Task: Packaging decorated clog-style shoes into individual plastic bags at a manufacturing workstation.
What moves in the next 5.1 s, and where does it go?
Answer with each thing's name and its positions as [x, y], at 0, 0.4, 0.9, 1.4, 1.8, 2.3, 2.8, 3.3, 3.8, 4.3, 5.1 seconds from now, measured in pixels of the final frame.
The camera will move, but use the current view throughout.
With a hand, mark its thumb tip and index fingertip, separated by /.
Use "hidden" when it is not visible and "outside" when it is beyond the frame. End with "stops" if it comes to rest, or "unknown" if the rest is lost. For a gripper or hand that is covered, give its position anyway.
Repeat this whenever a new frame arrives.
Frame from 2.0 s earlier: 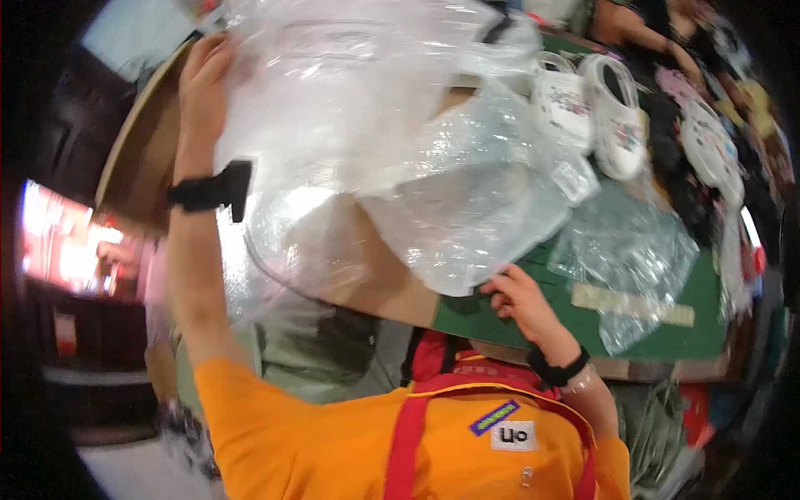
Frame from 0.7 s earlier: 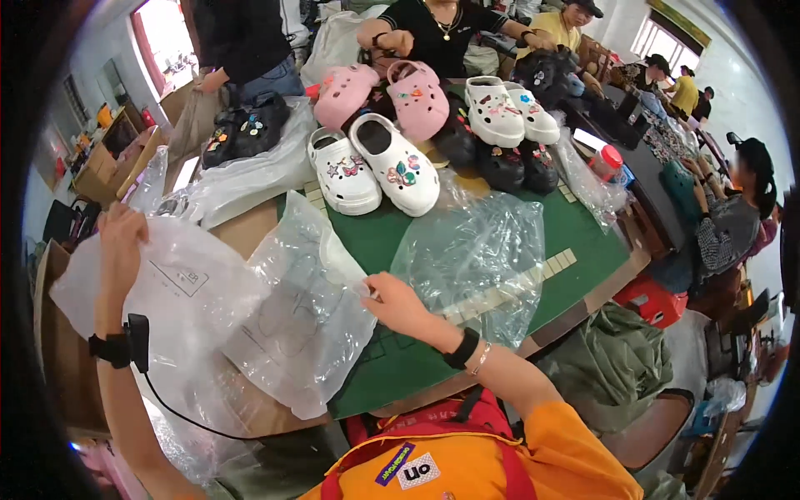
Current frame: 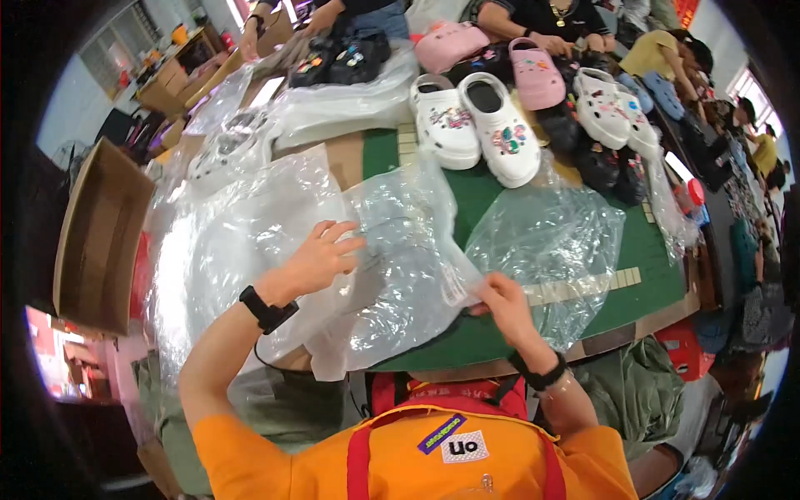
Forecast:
frosted plastic bag with slipper drawing and barcode: [394, 269] [389, 286] [398, 282] [423, 282] [493, 234] [448, 263] [495, 207] [480, 215] [468, 206] [483, 221] [444, 238]
frosted plastic bag with rectangular printed notice: [269, 244] [250, 255] [258, 267] [253, 259] [261, 268] [261, 254] stops
left hand: [336, 266]/[341, 270] [299, 273]/[319, 273] [323, 274]/[317, 236] [291, 283]/[302, 249] [288, 272]/[302, 247] [373, 265]/[373, 234] [371, 192]/[371, 163] [455, 339]/[462, 289] [422, 290]/[446, 263] [432, 315]/[454, 307] [367, 290]/[394, 264]
right hand: [479, 288]/[473, 292] [475, 324]/[472, 313] [488, 298]/[477, 278] [534, 310]/[526, 293] [583, 299]/[590, 263] [549, 306]/[535, 296] [546, 332]/[559, 294] [463, 319]/[456, 303] [458, 316]/[445, 307] [544, 308]/[567, 282] [532, 302]/[514, 284]

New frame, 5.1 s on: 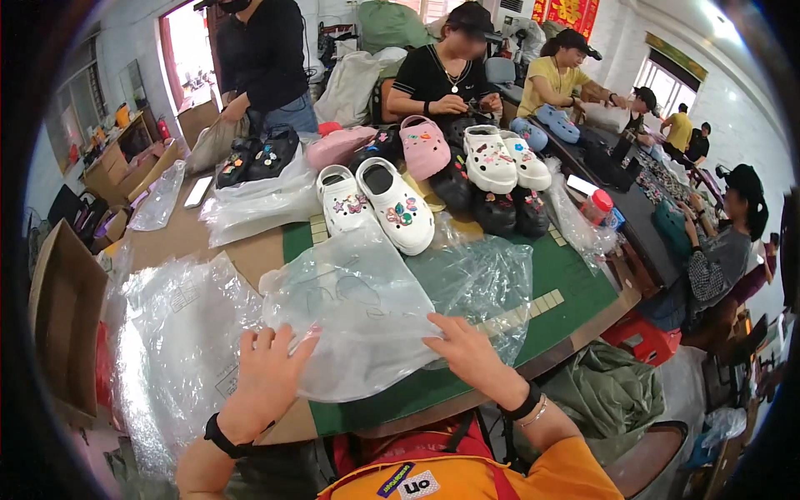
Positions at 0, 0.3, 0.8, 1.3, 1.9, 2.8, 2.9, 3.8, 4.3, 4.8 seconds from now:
frosted plastic bag with slipper drawing and barcode: [350, 310] [372, 304] [401, 315] [401, 318] [401, 323] [399, 338] [399, 334] [402, 326] stops
pair of white clogs with star and butterfly charms: [375, 204] [375, 204] [375, 204] [367, 205] [375, 215] [338, 237] [319, 241] [290, 267] [297, 266] [303, 251]
left hand: [295, 362]/[311, 337] [276, 339]/[303, 304] [350, 401]/[375, 389] [339, 198]/[341, 181] [351, 205]/[364, 185] [322, 227]/[314, 226] [305, 229]/[298, 229] [264, 271]/[265, 243] [283, 260]/[284, 241] [280, 248]/[286, 243]
right hand: [446, 349]/[424, 337] [480, 297]/[470, 276] [499, 372]/[488, 360] [491, 379]/[483, 366] [489, 381]/[483, 370] [493, 382]/[485, 366] [495, 380]/[489, 364] [499, 374]/[491, 360] [500, 376]/[492, 368] [502, 373]/[496, 367]

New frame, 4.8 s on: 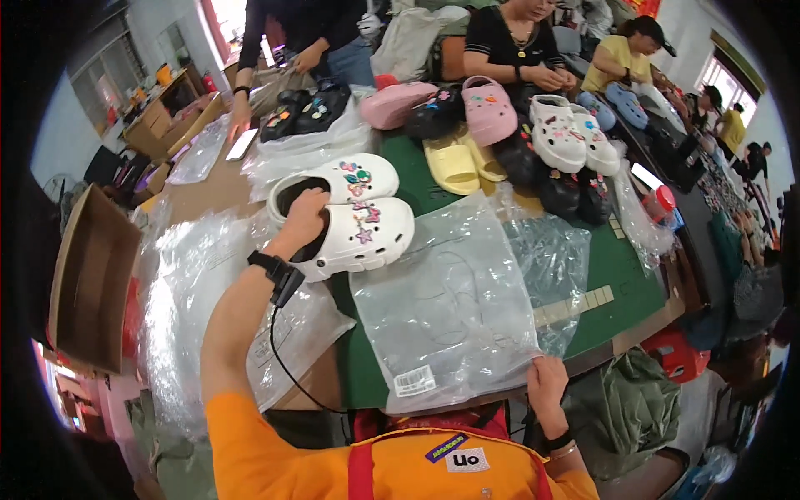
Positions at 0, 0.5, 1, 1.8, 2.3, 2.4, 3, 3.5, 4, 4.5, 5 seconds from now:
frosted plastic bag with slipper drawing and barcode: [444, 300] [466, 283] [471, 288] [480, 287] [474, 298] [473, 306] [489, 282] [499, 278] [569, 247] [521, 261] [529, 269]
pair of white clogs with star and butterfly charms: [344, 216] [378, 187] stops
pair of white clogs with blue flower and sunglasses charms: [571, 135] [571, 135] [575, 138] [572, 144] [543, 158] [500, 181] [375, 275] [371, 281] [355, 275] [329, 266] [422, 382]
left hand: [320, 209]/[327, 204] [349, 177]/[356, 174] [569, 107]/[567, 97] [573, 138]/[568, 125] [525, 145]/[518, 124] [475, 170]/[467, 150] [340, 291]/[347, 280] [345, 287]/[353, 277] unknown
right hand: [537, 367]/[533, 359] [544, 351]/[546, 345] [536, 357]/[539, 345] [534, 363]/[539, 342] [544, 355]/[545, 343] [544, 353]/[545, 343] [554, 350]/[554, 342] [584, 335]/[576, 318] [654, 326]/[664, 299] [508, 333]/[508, 307] [506, 352]/[515, 322]

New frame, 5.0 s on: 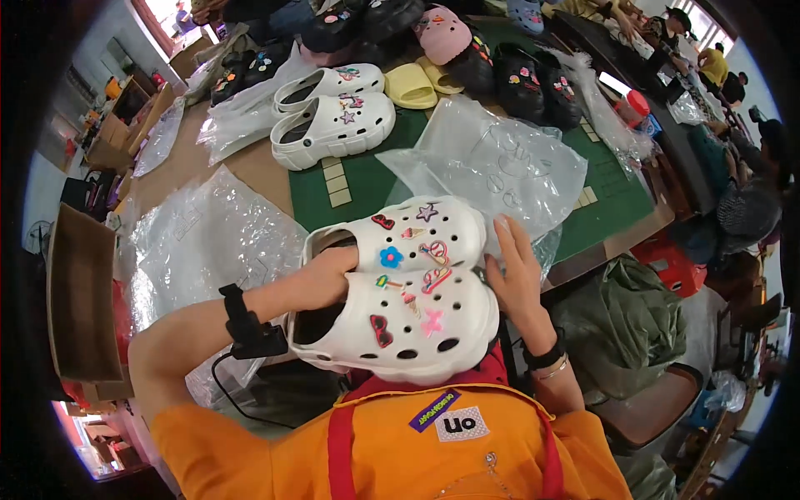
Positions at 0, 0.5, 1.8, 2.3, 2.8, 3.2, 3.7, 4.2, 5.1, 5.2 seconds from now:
frosted plastic bag with slipper drawing and barcode: [500, 169] [500, 169] [507, 155] [503, 161] [491, 172] [484, 177] [484, 169] [483, 170] [481, 201] [481, 201]
pair of white clogs with blue flower and sunglasses charms: [398, 290] [409, 227] [442, 214] [473, 220] stops
left hand: [372, 281]/[385, 262] [369, 218]/[374, 205] [385, 246]/[384, 199] [398, 177]/[403, 158] [388, 229]/[391, 223] [395, 247]/[394, 241] [417, 218]/[422, 208] [418, 222]/[418, 222] [379, 284]/[378, 263] [380, 286]/[378, 265]
right hand: [493, 257]/[496, 221] [487, 264]/[482, 226] [508, 270]/[514, 250] [528, 269]/[528, 256] [532, 288]/[527, 292] [536, 292]/[539, 286] [538, 278]/[542, 269] [539, 269]/[544, 268] [513, 323]/[529, 305] [512, 323]/[528, 304]

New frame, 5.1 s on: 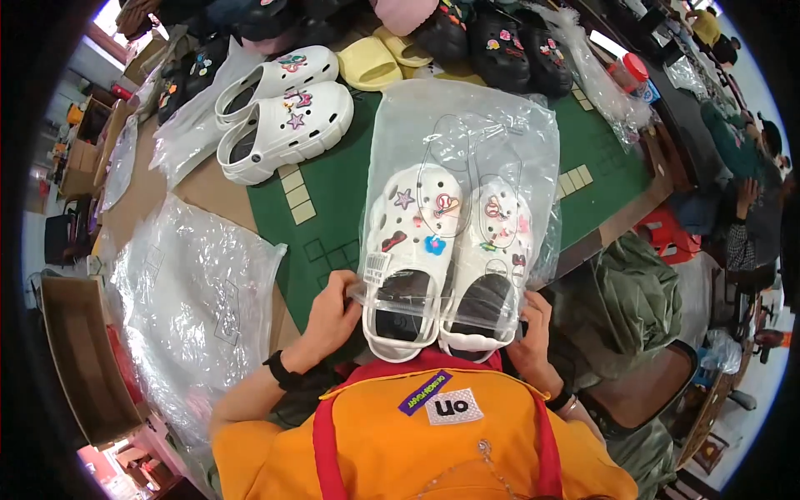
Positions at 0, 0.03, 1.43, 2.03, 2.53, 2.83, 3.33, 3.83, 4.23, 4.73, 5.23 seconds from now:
frosted plastic bag with slipper drawing and barcode: [460, 194] [460, 193] [483, 92] [494, 40] [429, 183] [428, 183] [433, 178] [430, 178] [437, 184] [434, 182] [444, 179]
pair of white clogs with blue flower and sunglasses charms: [445, 260] [445, 260] [479, 155] [494, 62] [451, 150] [445, 151] [448, 152] [448, 152] [446, 157] [442, 157] [453, 151]
left hand: [357, 301]/[352, 280] [359, 302]/[354, 281] outside outside [293, 196]/[292, 191] [326, 239]/[331, 233] [460, 325]/[469, 317] [445, 302]/[440, 307] [340, 222]/[336, 222] [308, 209]/[307, 196] [432, 238]/[455, 180]
right hand: [503, 324]/[518, 308] [501, 323]/[517, 307] [697, 88]/[689, 79] [667, 8]/[663, 7] [488, 307]/[492, 292] [480, 299]/[475, 299] [477, 307]/[483, 284] [483, 308]/[494, 279] [511, 306]/[523, 281] [516, 301]/[522, 276] [490, 254]/[507, 215]

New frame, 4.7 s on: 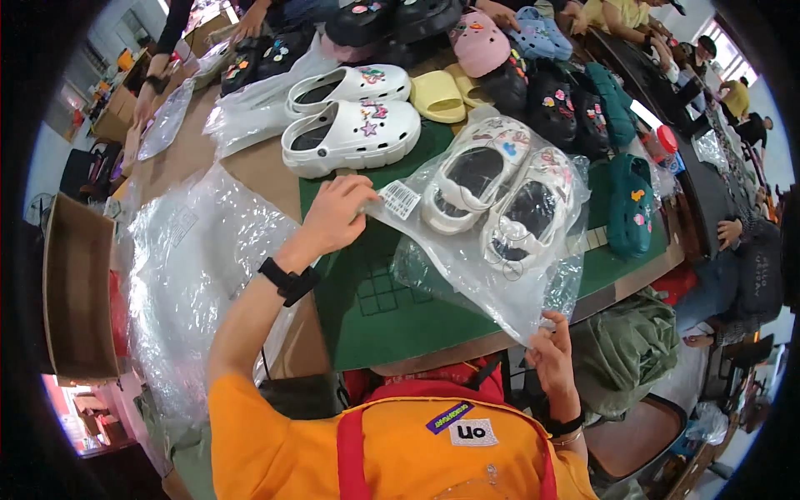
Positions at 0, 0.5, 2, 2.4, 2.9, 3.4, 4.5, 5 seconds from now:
frosted plastic bag with slipper drawing and barcode: [488, 215] [495, 214] [500, 197] [498, 203] [499, 197] [495, 194] [495, 188] [512, 143]
pair of white clogs with blue flower and sunglasses charms: [500, 194] [509, 191] [506, 183] [504, 191] [509, 183] [507, 191] [498, 175] [510, 117]
left hand: [364, 213]/[368, 201] [475, 265]/[507, 216] [498, 231]/[505, 224] [483, 232]/[491, 230] [491, 254]/[507, 223] [498, 248]/[496, 226] [513, 240]/[511, 217] [518, 150]/[491, 115]
right hand: [537, 336]/[546, 315] [523, 289]/[540, 258] [522, 274]/[531, 252] [513, 279]/[533, 256] [515, 274]/[529, 248] [524, 268]/[525, 248] [543, 262]/[531, 242] [564, 274]/[561, 254]

